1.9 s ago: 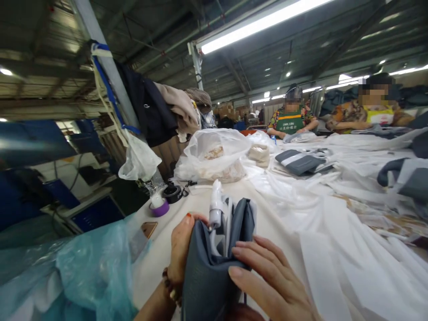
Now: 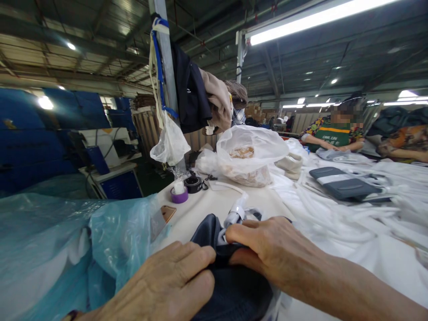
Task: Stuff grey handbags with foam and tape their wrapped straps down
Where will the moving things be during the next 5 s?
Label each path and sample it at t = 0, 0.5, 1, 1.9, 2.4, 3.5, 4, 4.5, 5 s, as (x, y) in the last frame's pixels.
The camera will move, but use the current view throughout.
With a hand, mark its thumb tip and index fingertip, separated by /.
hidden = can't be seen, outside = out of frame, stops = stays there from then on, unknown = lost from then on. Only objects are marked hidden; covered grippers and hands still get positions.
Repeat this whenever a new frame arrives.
grey handbag with wrapped straps: (231, 276) (224, 265) (229, 266) (239, 272) (247, 281) (249, 312) (245, 320) (281, 319) outside
left hand: (209, 306)/(215, 286) (209, 288)/(211, 270) (215, 278)/(213, 274) (240, 269)/(237, 267) (240, 254)/(237, 256) (244, 317)/(261, 283) unknown
right hand: (233, 252)/(233, 250) (225, 222)/(231, 234) (219, 218)/(225, 228) (225, 221)/(229, 226) (247, 236)/(247, 247) (265, 309)/(256, 304) outside outside outside

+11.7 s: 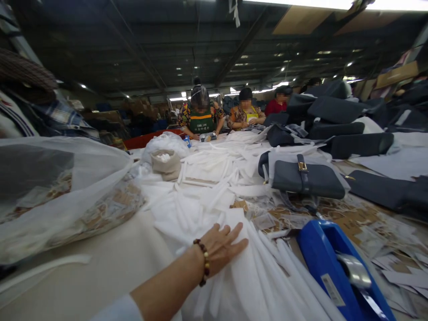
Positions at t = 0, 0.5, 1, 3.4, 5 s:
white foam strip: (239, 254) (180, 274) hidden outside hidden
left hand: (230, 248)/(246, 240) (151, 252)/(171, 241) unknown

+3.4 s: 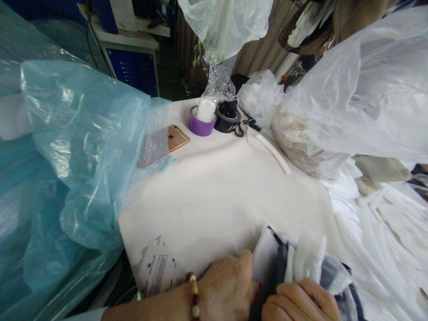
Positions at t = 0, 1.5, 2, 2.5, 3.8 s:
grey handbag with wrapped straps: (304, 290) outside outside outside (296, 312)
white foam strip: (263, 259) hidden (232, 296) (243, 305) (255, 293)

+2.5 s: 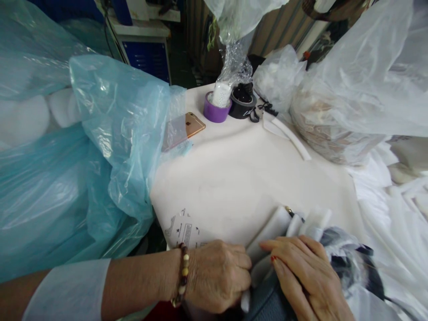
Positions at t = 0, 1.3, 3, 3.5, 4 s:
grey handbag with wrapped straps: (304, 287) (313, 277) (338, 316) outside outside
white foam strip: (259, 269) (271, 261) hidden hidden hidden
left hand: (241, 295)/(232, 295) (257, 290)/(249, 294) unknown
right hand: (278, 262)/(263, 256) (297, 301)/(296, 312) (268, 271)/(274, 288) (245, 263)/(256, 267) outside

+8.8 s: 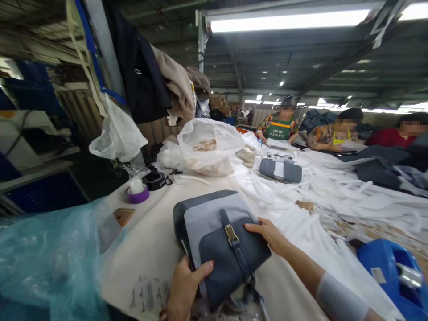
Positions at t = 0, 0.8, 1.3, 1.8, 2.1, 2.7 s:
grey handbag with gold buckle: (222, 243) (229, 248) (248, 293) (240, 295) (241, 289) (245, 282)
left hand: (211, 262)/(205, 255) (199, 256)/(217, 245) (226, 232)/(224, 229) (211, 230)/(207, 236) (196, 255)/(200, 251) (214, 269)/(208, 262)
right hand: (244, 226)/(244, 225) (261, 232)/(261, 215) (298, 206)/(294, 231) (266, 238)/(264, 242) (291, 265)/(278, 268) (278, 266)/(277, 272)

